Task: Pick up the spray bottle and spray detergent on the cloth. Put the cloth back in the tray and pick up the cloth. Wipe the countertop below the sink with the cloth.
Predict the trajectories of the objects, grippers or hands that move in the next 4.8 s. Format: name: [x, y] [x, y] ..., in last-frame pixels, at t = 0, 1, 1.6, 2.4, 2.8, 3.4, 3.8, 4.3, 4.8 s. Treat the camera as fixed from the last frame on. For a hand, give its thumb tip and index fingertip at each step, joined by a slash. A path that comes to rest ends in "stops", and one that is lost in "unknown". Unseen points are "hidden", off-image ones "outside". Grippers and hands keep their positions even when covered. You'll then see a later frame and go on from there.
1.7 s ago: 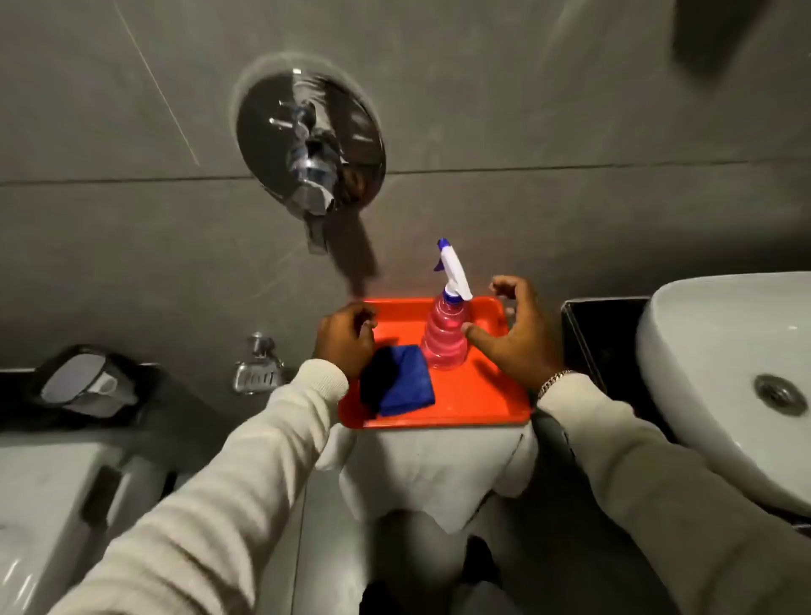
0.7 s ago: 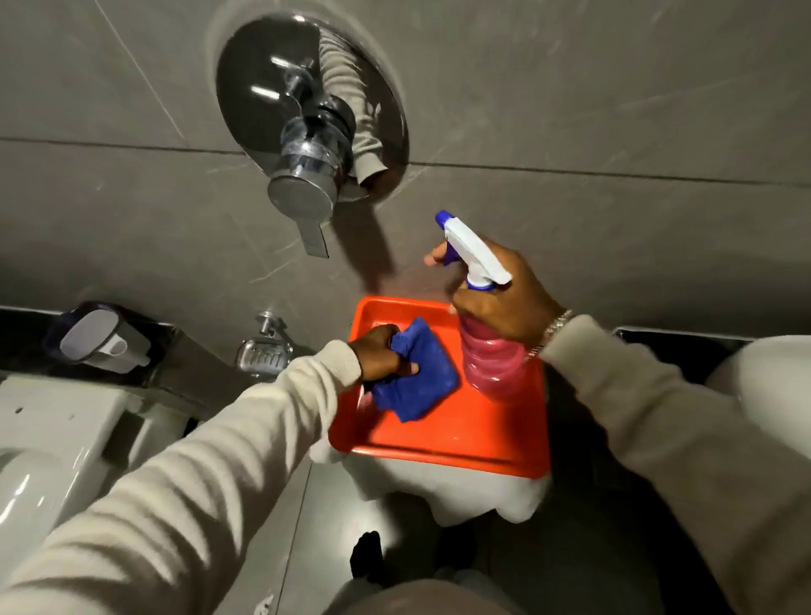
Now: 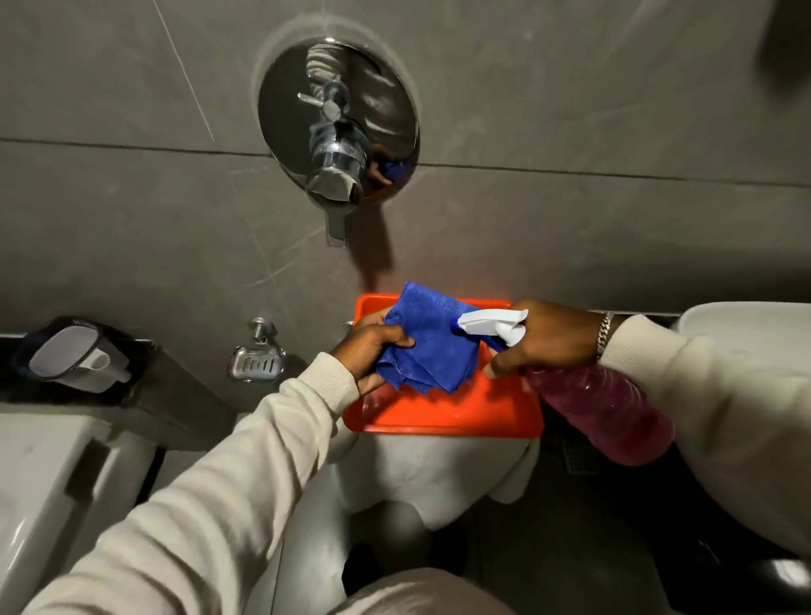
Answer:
pink spray bottle: [583, 387] [592, 377] [499, 309] [449, 323] stops
blue cloth: [428, 337] [433, 326] [406, 349] [506, 397] [788, 596] outside outside outside outside
left hand: [412, 346]/[428, 320] [415, 332]/[428, 314] [390, 356]/[397, 330] [479, 400]/[506, 371] [804, 562]/outside outside outside outside outside
right hand: [482, 374]/[458, 340] [507, 360]/[530, 348] [484, 256]/[477, 237] [595, 363]/[523, 349] outside outside outside outside outside

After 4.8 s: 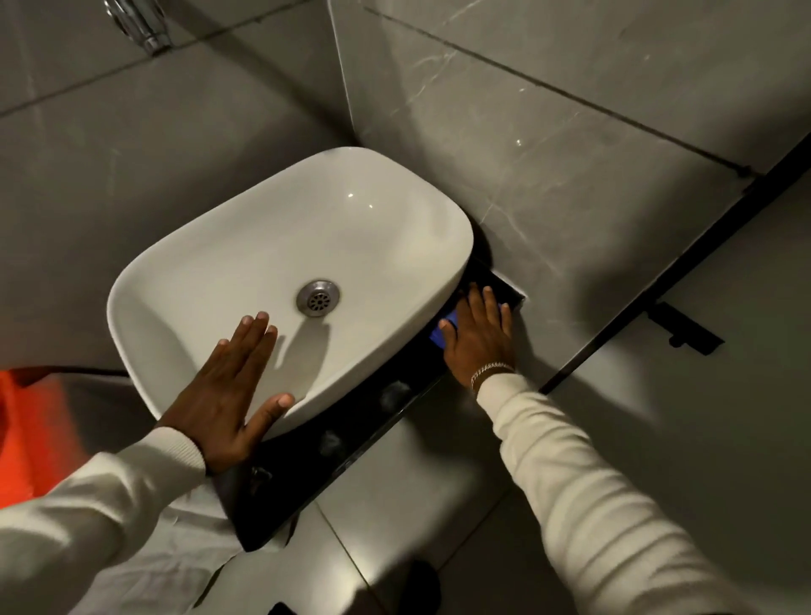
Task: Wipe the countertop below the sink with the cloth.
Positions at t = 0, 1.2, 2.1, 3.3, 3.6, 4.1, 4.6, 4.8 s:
blue cloth: [445, 330] [373, 390] [288, 454] [186, 435] [171, 421] [162, 391] [154, 373] [159, 366]
left hand: [288, 395]/[272, 327] [275, 396]/[270, 322] [159, 366]/[189, 288] [154, 339]/[182, 266] [159, 322]/[182, 249] [159, 312]/[182, 242] [147, 305]/[186, 239] [147, 300]/[191, 239]
right hand: [448, 323]/[464, 298] [365, 393]/[397, 364] [266, 462]/[322, 442] [175, 469]/[202, 417] [164, 453]/[185, 398] [149, 433]/[176, 380] [137, 421]/[167, 362] [136, 417]/[167, 362]

